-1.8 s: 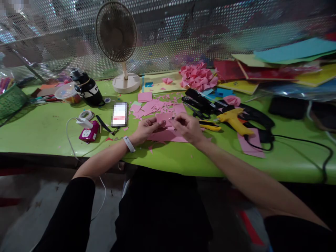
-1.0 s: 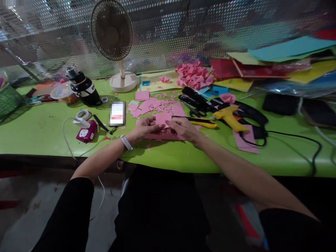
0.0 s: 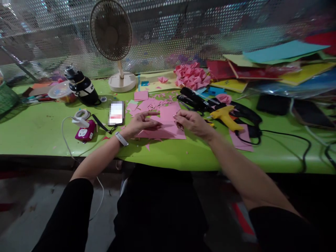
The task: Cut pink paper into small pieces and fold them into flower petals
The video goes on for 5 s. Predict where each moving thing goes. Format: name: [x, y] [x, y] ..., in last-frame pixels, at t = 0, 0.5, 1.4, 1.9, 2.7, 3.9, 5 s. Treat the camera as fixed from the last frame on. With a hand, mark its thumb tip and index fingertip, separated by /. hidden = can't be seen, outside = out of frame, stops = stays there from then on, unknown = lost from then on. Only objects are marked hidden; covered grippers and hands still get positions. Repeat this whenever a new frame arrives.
yellow and black utility knife: [208, 123] [208, 123] [184, 116] [182, 112] [175, 118] [172, 121] [180, 127]
small pink paper piece: [167, 116] [162, 125] [152, 114] [149, 110] [152, 115] [151, 117] [147, 113]
left hand: [158, 123]/[158, 114] [162, 121]/[156, 122] [152, 112]/[147, 117] [150, 111]/[145, 114] [152, 112]/[150, 114] [154, 116]/[148, 118] [150, 112]/[144, 114]
right hand: [172, 117]/[178, 124] [162, 130]/[166, 131] [181, 120]/[183, 119] [181, 116]/[174, 106] [178, 121]/[168, 116] [175, 124]/[168, 119] [181, 129]/[171, 125]

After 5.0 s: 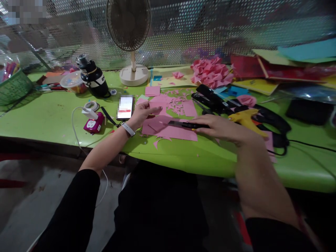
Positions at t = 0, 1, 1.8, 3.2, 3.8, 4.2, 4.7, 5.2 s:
yellow and black utility knife: [193, 126] hidden [187, 120] stops
small pink paper piece: [158, 108] [165, 114] [171, 119] [176, 95] stops
small pink paper piece: [189, 108] [189, 108] [189, 108] [189, 108] [162, 105] [161, 114] [169, 109] [169, 108]
left hand: [162, 107]/[155, 109] [164, 103]/[156, 113] [170, 113]/[164, 123] [164, 106]/[165, 114] [158, 101]/[156, 100] [163, 106]/[155, 111] [163, 105]/[168, 108] [169, 112]/[170, 111]
right hand: [193, 129]/[182, 123] [176, 122]/[170, 121] [171, 122]/[176, 116] [177, 95]/[177, 91] [162, 111]/[167, 109] [172, 113]/[163, 106] [170, 111]/[172, 109] [170, 111]/[176, 101]

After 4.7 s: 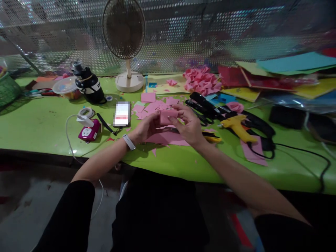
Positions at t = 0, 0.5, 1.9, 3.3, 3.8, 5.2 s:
yellow and black utility knife: [205, 135] [205, 135] [205, 135] [205, 135] [193, 132] [199, 118]
small pink paper piece: [168, 117] [168, 117] [171, 119] [170, 117] [162, 111] [160, 110]
left hand: [162, 113]/[166, 116] [167, 121]/[169, 119] [171, 126]/[167, 129] [162, 116]/[160, 119] [159, 114]/[154, 115] [155, 111]/[150, 115]
right hand: [169, 119]/[170, 117] [168, 119]/[173, 109] [171, 115]/[173, 119] [170, 124]/[175, 126] [189, 136]/[189, 128] [197, 124]/[194, 119]

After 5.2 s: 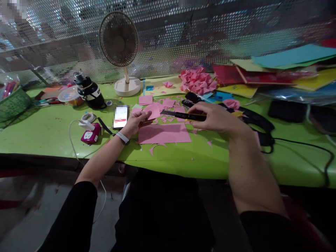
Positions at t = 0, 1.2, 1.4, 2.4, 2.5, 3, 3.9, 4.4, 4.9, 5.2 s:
yellow and black utility knife: [190, 117] [182, 122] [182, 122] [181, 122] [181, 122] [181, 123] [172, 133] stops
small pink paper piece: [153, 111] [154, 115] [154, 116] [152, 114] [152, 114] [152, 115] [151, 115] [156, 123] [168, 100] [169, 100]
left hand: [150, 113]/[146, 117] [156, 116]/[151, 116] [157, 118]/[150, 120] [154, 116]/[150, 119] [154, 116]/[149, 119] [154, 116]/[150, 119] [152, 114]/[147, 119] [162, 122]/[157, 120] [164, 126]/[163, 128] [165, 127]/[163, 128]
right hand: [190, 122]/[187, 118] [179, 126]/[173, 121] [180, 127]/[173, 122] [178, 126]/[172, 121] [178, 127]/[172, 122] [177, 127]/[171, 123] [174, 138]/[167, 135] [159, 120]/[164, 122] [171, 98]/[174, 96] unknown

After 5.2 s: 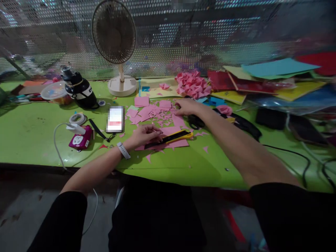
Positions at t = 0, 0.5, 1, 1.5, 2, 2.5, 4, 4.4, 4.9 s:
small pink paper piece: [178, 118] [186, 115] [188, 135] [185, 119] [187, 124] [187, 124] [189, 128] [189, 128] [187, 125]
left hand: [163, 133]/[161, 134] [162, 129]/[159, 130] [171, 126]/[168, 123] [169, 125]/[166, 124] [173, 129]/[173, 126] [174, 130]/[174, 127] [176, 132]/[174, 130] [178, 136]/[172, 138] [175, 132]/[171, 134]

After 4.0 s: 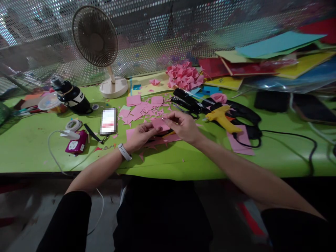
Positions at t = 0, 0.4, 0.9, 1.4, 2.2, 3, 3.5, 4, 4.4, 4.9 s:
yellow and black utility knife: [162, 134] [162, 134] [162, 134] [162, 134] [162, 134] [161, 134] [163, 128] [180, 105] [182, 104] [182, 107]
small pink paper piece: [160, 125] [160, 125] [158, 122] [159, 120] [161, 123] [153, 117] [147, 113] [143, 113] stops
left hand: [162, 129]/[164, 127] [165, 132]/[162, 135] [162, 128]/[161, 131] [161, 129]/[159, 132] [162, 129]/[155, 130] [151, 115]/[148, 120] [149, 113]/[144, 118] [144, 111]/[145, 114] [144, 111]/[144, 116] [144, 112]/[144, 119]
right hand: [161, 121]/[165, 122] [161, 122]/[166, 124] [162, 128]/[167, 129] [163, 126]/[169, 128] [164, 132]/[169, 132] [166, 134]/[163, 129] [165, 130]/[162, 128] [181, 110]/[176, 104] [185, 109]/[179, 101] [184, 111]/[175, 105]

